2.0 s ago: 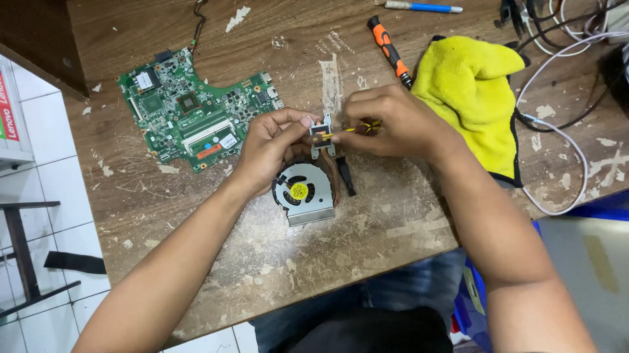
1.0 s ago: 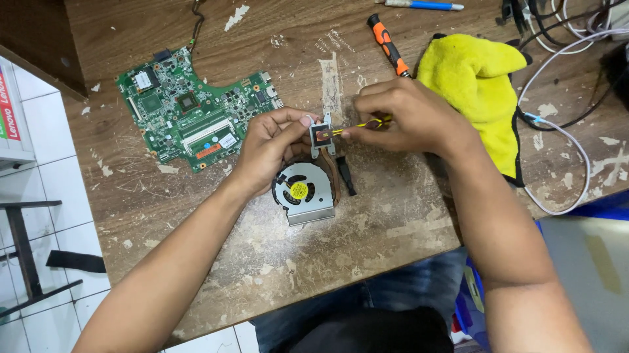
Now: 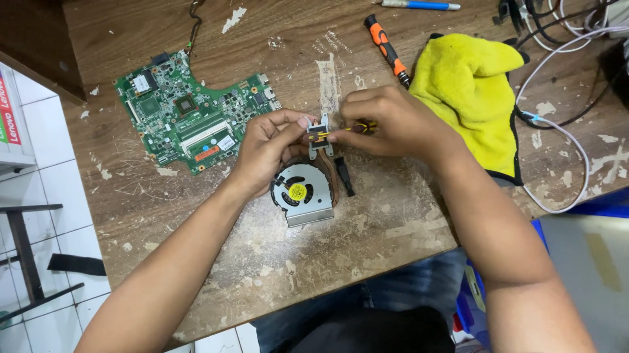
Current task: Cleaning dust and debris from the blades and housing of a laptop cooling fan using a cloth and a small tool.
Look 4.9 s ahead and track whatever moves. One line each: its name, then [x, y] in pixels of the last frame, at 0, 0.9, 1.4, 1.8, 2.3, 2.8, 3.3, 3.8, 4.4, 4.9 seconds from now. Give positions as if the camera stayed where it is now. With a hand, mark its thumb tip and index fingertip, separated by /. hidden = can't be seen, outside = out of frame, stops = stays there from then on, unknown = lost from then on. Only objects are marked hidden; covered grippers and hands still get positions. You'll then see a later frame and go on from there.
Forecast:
right hand: [328, 137]/[354, 136] [331, 145]/[357, 140] [342, 139]/[370, 133] [339, 142]/[364, 133] [335, 141]/[364, 135] [329, 145]/[353, 141] [336, 145]/[361, 143] [347, 139]/[372, 130] [326, 148]/[351, 144] [332, 145]/[360, 139]

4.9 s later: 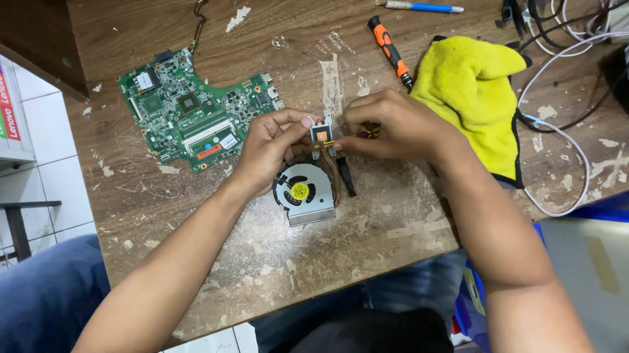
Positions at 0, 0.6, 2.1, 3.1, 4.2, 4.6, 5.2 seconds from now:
yellow utility knife: [362, 135] [367, 130] [370, 129] [361, 128] [359, 132] [357, 132] [373, 129]
right hand: [336, 145]/[364, 140] [342, 143]/[368, 135] [344, 138]/[372, 132] [333, 140]/[359, 134] [335, 142]/[361, 139] [330, 139]/[354, 139] [350, 138]/[379, 131]

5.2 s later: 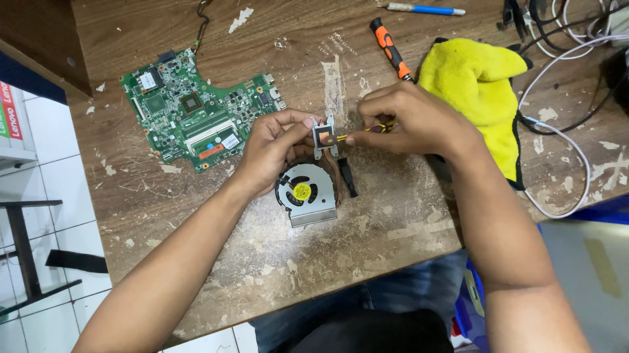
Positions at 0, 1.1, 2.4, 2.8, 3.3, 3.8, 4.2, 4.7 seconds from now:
yellow utility knife: [374, 129] [367, 124] [365, 123] [369, 123] [361, 127] [364, 133] stops
right hand: [351, 138]/[379, 132] [343, 135]/[369, 130] [342, 133]/[369, 127] [345, 133]/[374, 127] [332, 136]/[359, 133] [338, 143]/[362, 137] [342, 142]/[369, 134] [338, 143]/[362, 136]

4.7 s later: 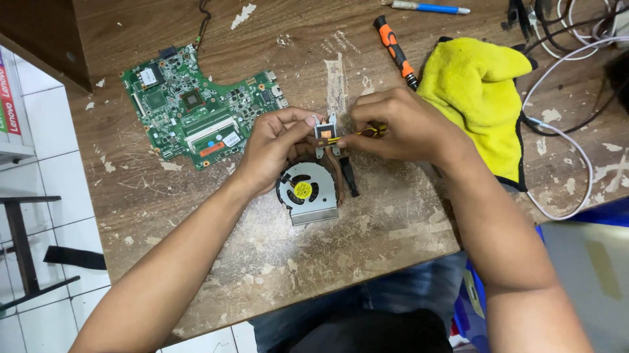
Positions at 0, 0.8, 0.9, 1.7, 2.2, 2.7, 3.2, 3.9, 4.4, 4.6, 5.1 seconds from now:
yellow utility knife: [366, 132] [369, 125] [373, 122] [374, 124] [378, 127] [377, 127] [370, 124] [375, 123] [368, 137] [369, 142] [378, 151]
right hand: [341, 141]/[366, 135] [344, 134]/[368, 129] [348, 128]/[376, 124] [351, 131]/[380, 128] [354, 136]/[383, 130] [354, 138]/[381, 130] [345, 133]/[371, 128] [352, 132]/[378, 127] [346, 146]/[370, 143] [350, 152]/[374, 147] [362, 167]/[383, 159]

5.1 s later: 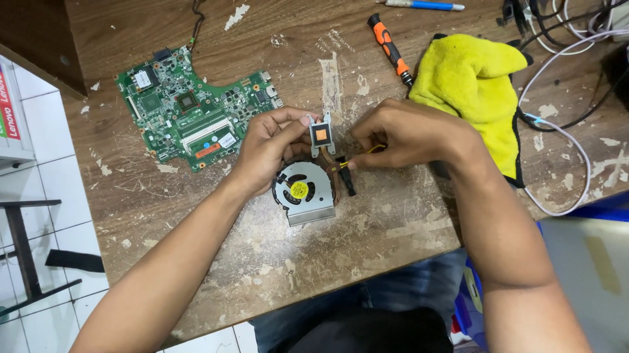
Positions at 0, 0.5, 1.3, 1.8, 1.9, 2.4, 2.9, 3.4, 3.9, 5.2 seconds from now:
laptop cooling fan with copper heatsink: [308, 181] [307, 177] [307, 170] [309, 169] [310, 168] [309, 168] [312, 167] [313, 163] [311, 161] [309, 151]
yellow utility knife: [372, 150] [362, 136] [360, 138] [389, 145] [392, 149] [377, 169] stops
small black brush: [346, 176] [346, 176] [346, 176] [346, 176] [346, 176] [346, 174] [363, 138] [340, 125] [350, 143] [358, 155]
left hand: [302, 118]/[315, 115] [303, 118]/[315, 115] [294, 114]/[300, 104] [299, 112]/[307, 106] [300, 111]/[306, 103] [297, 116]/[303, 103] [318, 145]/[319, 95] [314, 155]/[317, 94] [309, 148]/[309, 91] [305, 136]/[291, 81]
right hand: [358, 166]/[379, 158] [342, 149]/[365, 145] [347, 147]/[371, 139] [365, 132]/[386, 130] [363, 140]/[386, 133] [358, 192]/[342, 161] [347, 154]/[344, 140] [328, 132]/[320, 130] [331, 151]/[326, 145] [346, 169]/[338, 167]

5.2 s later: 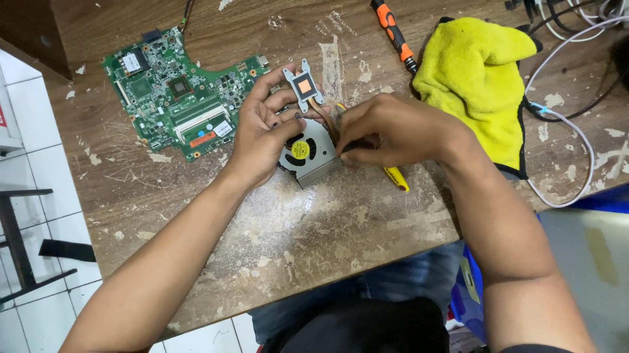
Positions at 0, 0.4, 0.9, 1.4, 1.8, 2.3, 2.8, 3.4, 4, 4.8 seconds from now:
small black brush: [360, 145] [359, 147] [345, 159] [334, 172] [325, 183] [355, 157] [339, 118] [309, 146] [309, 137] [323, 155]
left hand: [304, 125]/[289, 66] [306, 126]/[290, 67] [304, 125]/[291, 68] [307, 125]/[294, 67] [307, 122]/[294, 65] [306, 123]/[293, 66] [293, 105]/[307, 85] [272, 99]/[307, 85] [269, 93]/[303, 80] [270, 90]/[303, 75]
right hand: [347, 160]/[338, 157] [347, 164]/[340, 162] [329, 168]/[324, 168] [318, 179]/[310, 179] [308, 187]/[301, 186] [339, 164]/[332, 167] [325, 125]/[321, 118] [301, 145]/[292, 144] [302, 134]/[296, 134] [299, 152]/[296, 152]

